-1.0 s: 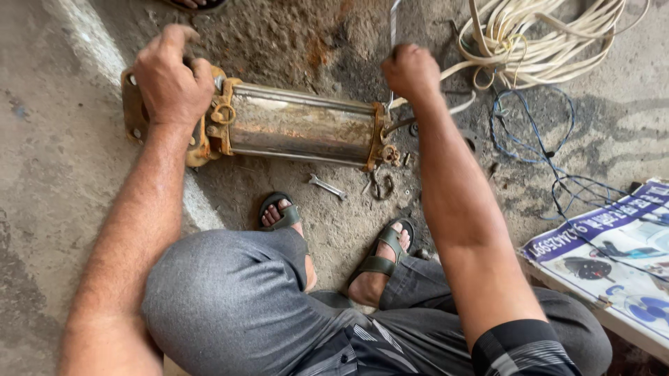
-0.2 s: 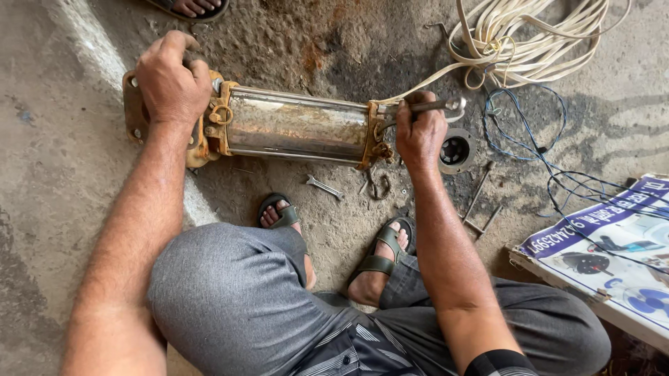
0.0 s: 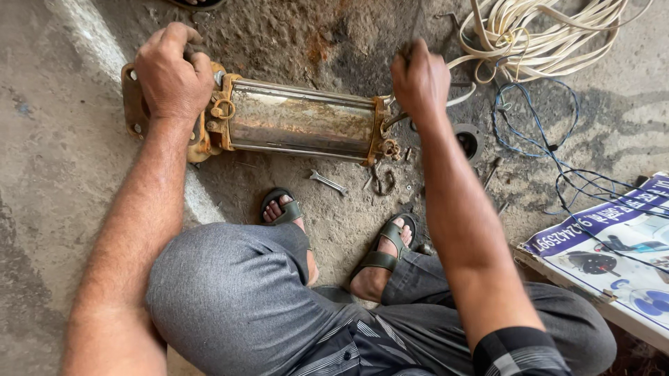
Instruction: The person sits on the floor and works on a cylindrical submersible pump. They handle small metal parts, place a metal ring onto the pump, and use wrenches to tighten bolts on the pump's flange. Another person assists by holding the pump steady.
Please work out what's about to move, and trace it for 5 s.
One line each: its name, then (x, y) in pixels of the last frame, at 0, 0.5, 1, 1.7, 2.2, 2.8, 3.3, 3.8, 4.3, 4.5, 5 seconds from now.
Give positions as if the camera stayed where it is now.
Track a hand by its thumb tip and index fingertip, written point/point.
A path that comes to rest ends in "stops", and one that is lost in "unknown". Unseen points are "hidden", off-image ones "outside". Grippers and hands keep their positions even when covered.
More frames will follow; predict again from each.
long ring spanner: (408, 54) (440, 48) (426, 65) (439, 70) (414, 50) (435, 58) (428, 90) (411, 51) (435, 86) (432, 89) (410, 47)
right hand: (401, 54)/(406, 56) (431, 53)/(441, 50) (407, 71)/(417, 64) (426, 75)/(434, 70) (406, 54)/(412, 60) (419, 65)/(429, 71) (410, 85)/(420, 88) (402, 58)/(419, 59) (415, 85)/(424, 87) (414, 88)/(420, 88) (405, 55)/(416, 62)

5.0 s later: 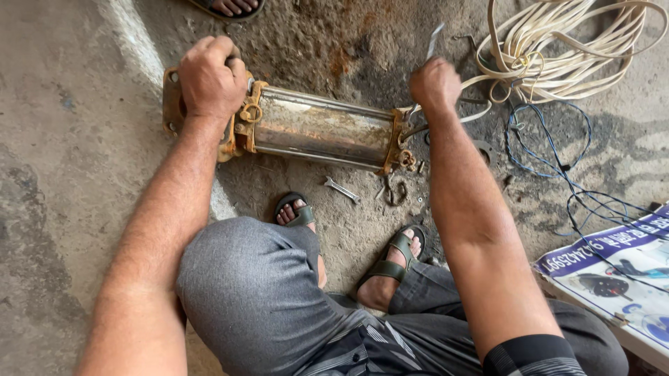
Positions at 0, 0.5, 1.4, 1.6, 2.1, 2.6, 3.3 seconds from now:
long ring spanner: (428, 65) (443, 97) (464, 82) (505, 111) (513, 133) (495, 138) (480, 137)
silver open-end wrench: (233, 64) (234, 61) (239, 33) (241, 26) (218, 43) (227, 55) hidden
left hand: (225, 55)/(232, 61) (230, 53)/(233, 58) (236, 68)/(241, 55) (236, 30)/(242, 12) (221, 28)/(215, 25) (233, 49)/(217, 30) (245, 51)/(244, 56)
right hand: (422, 71)/(432, 78) (428, 96)/(439, 97) (480, 57)/(476, 59) (520, 97)/(511, 93) (512, 123)/(511, 117) (483, 130)/(485, 130) (464, 130)/(468, 133)

